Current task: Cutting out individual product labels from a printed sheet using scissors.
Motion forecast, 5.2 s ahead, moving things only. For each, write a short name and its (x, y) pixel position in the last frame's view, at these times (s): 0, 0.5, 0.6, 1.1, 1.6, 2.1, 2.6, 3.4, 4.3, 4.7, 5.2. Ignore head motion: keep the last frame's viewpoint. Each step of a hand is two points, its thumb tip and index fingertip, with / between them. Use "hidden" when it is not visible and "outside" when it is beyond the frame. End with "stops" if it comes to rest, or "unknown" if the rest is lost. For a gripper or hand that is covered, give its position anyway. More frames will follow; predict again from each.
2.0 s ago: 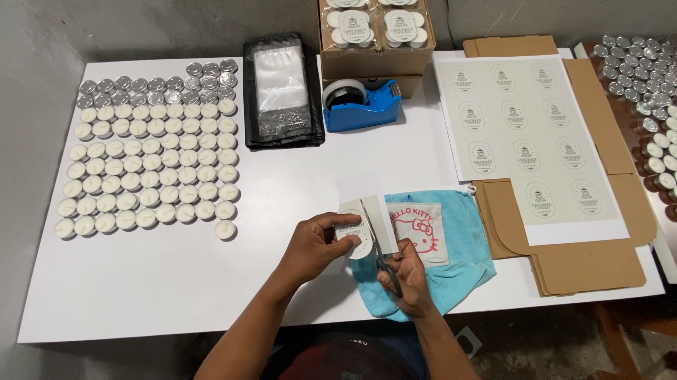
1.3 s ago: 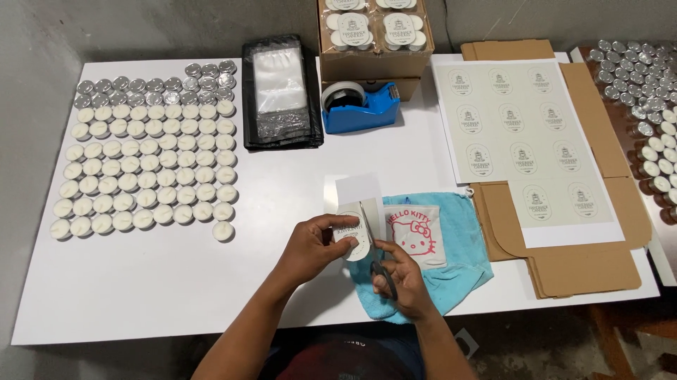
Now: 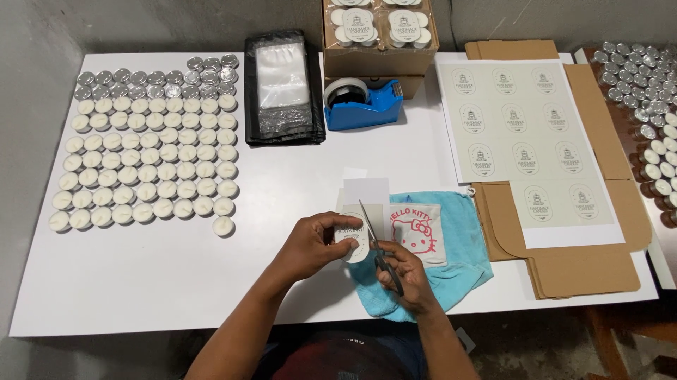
oval printed label: (352, 241) (350, 241) (349, 242) (350, 230) stops
left hand: (356, 243)/(361, 227) (354, 243)/(360, 227) (350, 247)/(354, 229) (357, 234)/(342, 207) (358, 236)/(348, 204) (357, 235)/(346, 202) (357, 238)/(350, 204) (357, 240)/(352, 205) (357, 234)/(343, 202) (357, 237)/(349, 207) (355, 236)/(350, 206)

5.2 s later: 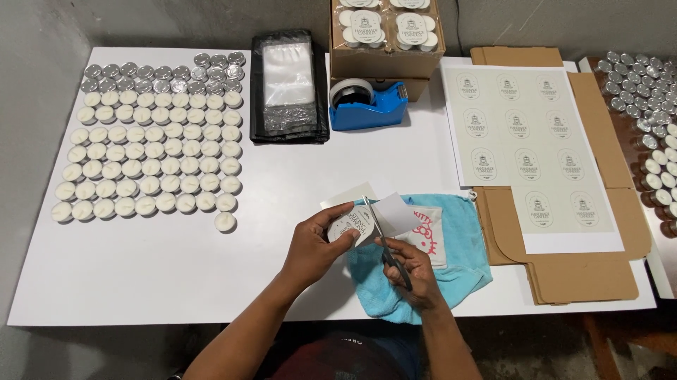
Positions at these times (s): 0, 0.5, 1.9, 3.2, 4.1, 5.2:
black-handled scissors: (385, 246) (387, 246) (385, 246) (386, 246) (384, 245) (482, 213)
oval printed label: (351, 227) (353, 228) (350, 230) (348, 227) (347, 228) (283, 220)
paper label border offcut: (379, 210) (378, 212) (372, 216) (368, 216) (367, 214) (341, 227)
left hand: (357, 234)/(353, 205) (358, 240)/(356, 211) (354, 240)/(357, 212) (350, 234)/(351, 210) (348, 234)/(350, 210) (274, 230)/(275, 203)
right hand: (387, 270)/(377, 242) (388, 270)/(378, 242) (388, 271)/(376, 243) (389, 270)/(377, 243) (390, 270)/(379, 242) (485, 237)/(494, 222)

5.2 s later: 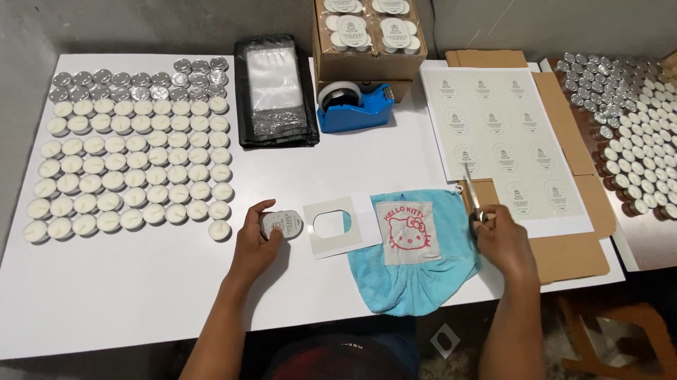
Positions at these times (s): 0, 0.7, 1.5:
black-handled scissors: (474, 203) (459, 222) (459, 222)
paper label border offcut: (342, 226) (342, 226) (502, 164)
left hand: (274, 234)/(273, 207) (275, 228)/(271, 211) (275, 219)/(270, 199)
right hand: (477, 226)/(484, 212) (371, 231)/(385, 206) (522, 192)/(538, 188)

